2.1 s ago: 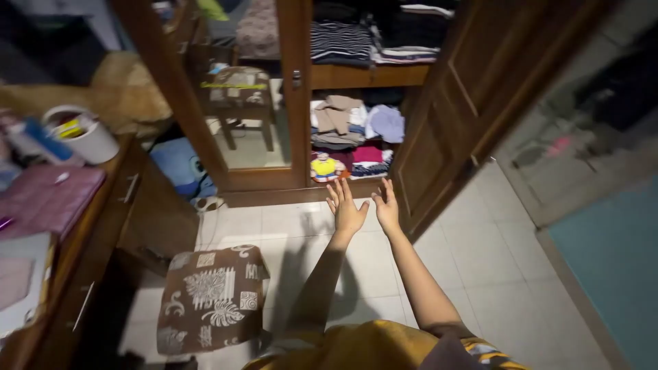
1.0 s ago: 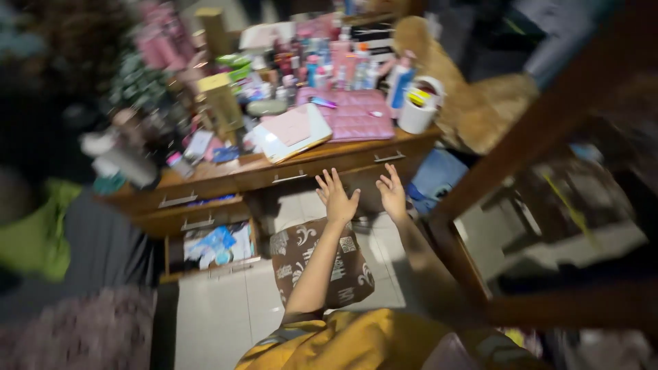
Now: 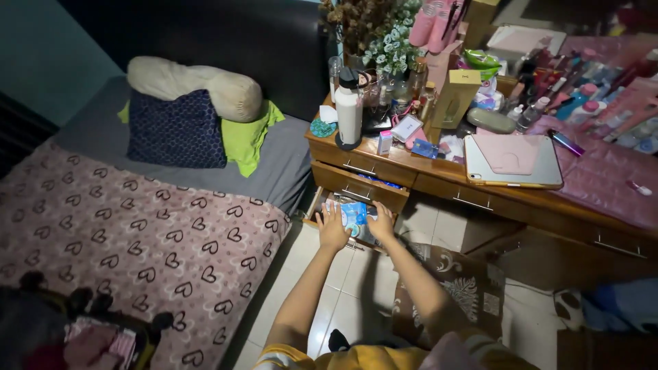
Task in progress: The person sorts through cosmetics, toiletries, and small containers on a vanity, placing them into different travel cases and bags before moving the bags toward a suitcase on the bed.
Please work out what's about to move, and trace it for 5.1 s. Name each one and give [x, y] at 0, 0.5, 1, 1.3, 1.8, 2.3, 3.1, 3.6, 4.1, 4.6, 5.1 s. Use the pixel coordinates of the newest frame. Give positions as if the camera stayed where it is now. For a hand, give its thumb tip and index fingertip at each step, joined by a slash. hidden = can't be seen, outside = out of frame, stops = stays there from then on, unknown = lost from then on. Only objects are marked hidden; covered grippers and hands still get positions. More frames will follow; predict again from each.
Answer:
deep wooden drawer: [359, 187] [359, 187] [358, 185] [352, 188] [341, 212] [335, 226] [336, 227] [328, 235] stops
pink zippered cosmetic case: hidden hidden hidden hidden [327, 188] [327, 188] [327, 188] [327, 188] [327, 188] [323, 189] [315, 196]
left hand: [352, 230]/[337, 202] [352, 198]/[354, 183] [365, 182]/[366, 182] [357, 191]/[359, 189] [337, 231]/[339, 229] [329, 258]/[330, 255] [328, 262]/[329, 260] [331, 259]/[324, 246] [315, 215]/[307, 199] [316, 225]/[308, 210] [286, 206]/[290, 209]
right hand: [367, 216]/[374, 199] [369, 203]/[375, 187] [378, 194]/[382, 192] [369, 206]/[373, 202] [350, 244]/[354, 241] [345, 272]/[347, 269] [346, 278]/[345, 272] [333, 266]/[343, 262] [340, 211]/[342, 214] [333, 202]/[336, 205] [332, 209]/[334, 211]

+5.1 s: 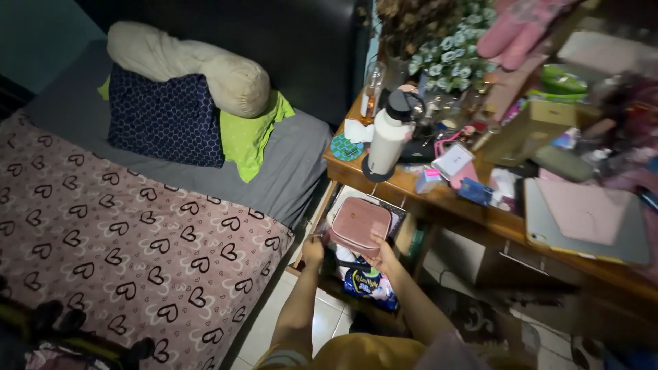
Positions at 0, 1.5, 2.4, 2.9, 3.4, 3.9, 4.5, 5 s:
pink zippered cosmetic case: [360, 225] outside outside outside outside outside outside outside
left hand: [317, 228]/[320, 230] outside outside outside outside outside outside outside
right hand: [371, 233]/[371, 232] outside outside outside outside outside outside outside

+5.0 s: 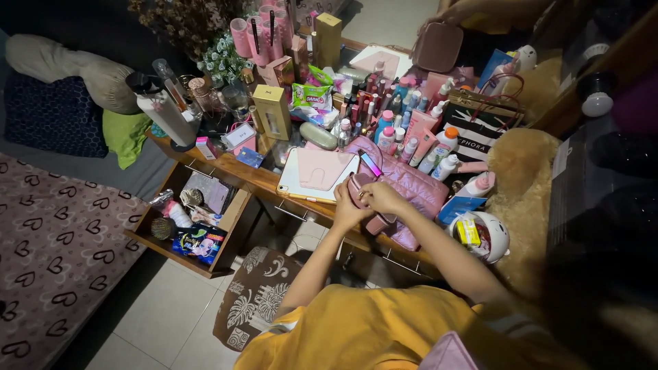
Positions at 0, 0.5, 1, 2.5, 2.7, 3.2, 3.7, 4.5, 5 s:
pink zippered cosmetic case: [370, 203] [370, 208] [360, 210] [357, 192] [359, 193] [391, 202] [397, 205] [400, 204] [401, 210]
left hand: [374, 209]/[346, 176] [371, 220]/[347, 180] [343, 211]/[332, 181] [336, 160]/[337, 174] [339, 161]/[340, 174] [382, 162]/[380, 176] [394, 173]/[385, 175] [393, 239]/[387, 211] [371, 222]/[356, 205]
right hand: [362, 203]/[359, 197] [347, 171]/[348, 166] [344, 185]/[344, 182] [386, 217]/[387, 195] [389, 219]/[390, 197] [408, 234]/[412, 213] [412, 238]/[416, 218] [417, 223]/[411, 209] [411, 167]/[409, 160]

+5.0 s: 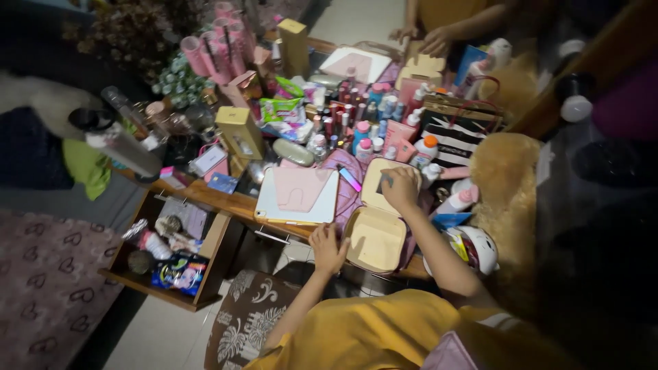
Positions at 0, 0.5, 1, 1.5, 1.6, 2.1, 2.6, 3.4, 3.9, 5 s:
shallow wooden drawer: [273, 233] [274, 238] [269, 248] [261, 249] [263, 248] [263, 255] [270, 238] stops
left hand: [349, 239]/[333, 222] [298, 252]/[286, 239] [284, 262]/[274, 253] [268, 278]/[264, 267] [273, 279]/[260, 266] [309, 286]/[260, 265] [316, 254]/[267, 236] [327, 235]/[293, 219] [332, 173]/[311, 154] [305, 132]/[310, 124]
right hand: [385, 180]/[382, 172] [302, 249]/[297, 241] [291, 271]/[288, 259] [290, 280]/[292, 271] [290, 279]/[291, 269] [378, 289]/[386, 280] [379, 291]/[387, 275] [391, 234]/[394, 226] [381, 169]/[385, 156] [381, 140]/[382, 131]

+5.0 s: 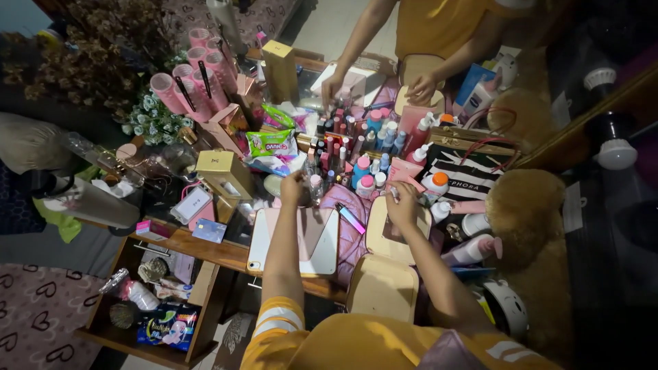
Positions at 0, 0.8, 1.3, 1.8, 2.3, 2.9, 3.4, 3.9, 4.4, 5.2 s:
small white and orange dropper bottle: hidden [354, 351] outside outside [351, 355] stops
white and pink bottle: [396, 200] [396, 200] [396, 200] [396, 200] [396, 200] hidden hidden [397, 199] [416, 230] [414, 278]
left hand: [301, 178]/[306, 169] [357, 258]/[362, 252] [355, 297]/[347, 279] [365, 356]/[345, 292] [362, 341]/[344, 290] [357, 276]/[336, 242] [356, 265]/[339, 236] [356, 269]/[340, 240] [374, 280]/[362, 252] [410, 302]/[406, 282]
right hand: [387, 192]/[388, 181] [355, 281]/[352, 264] [355, 310]/[362, 308] [353, 311]/[357, 312] [364, 293]/[367, 294] [389, 204]/[390, 194] [403, 203]/[390, 198] [406, 191]/[396, 187] [439, 220]/[425, 209] [434, 269]/[417, 253]

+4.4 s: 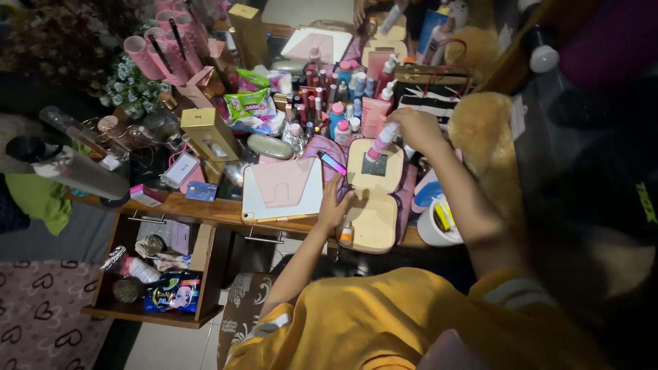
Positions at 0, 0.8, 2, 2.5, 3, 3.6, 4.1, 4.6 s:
white and pink bottle: [382, 141] [387, 185] [374, 208] [375, 212] [372, 217] [359, 224] [348, 226] [348, 226]
left hand: [353, 192]/[340, 172] [385, 207]/[382, 194] [378, 224]/[372, 220] [381, 227]/[371, 216] [380, 209]/[364, 221] [361, 215]/[356, 210] [341, 190]/[336, 195] [333, 180]/[329, 177]
right hand: [400, 128]/[388, 119] [402, 172]/[386, 161] [380, 193]/[369, 186] [381, 198]/[372, 192] [374, 192]/[370, 183] [361, 209]/[360, 199] [355, 176]/[353, 169] [342, 142]/[348, 137]

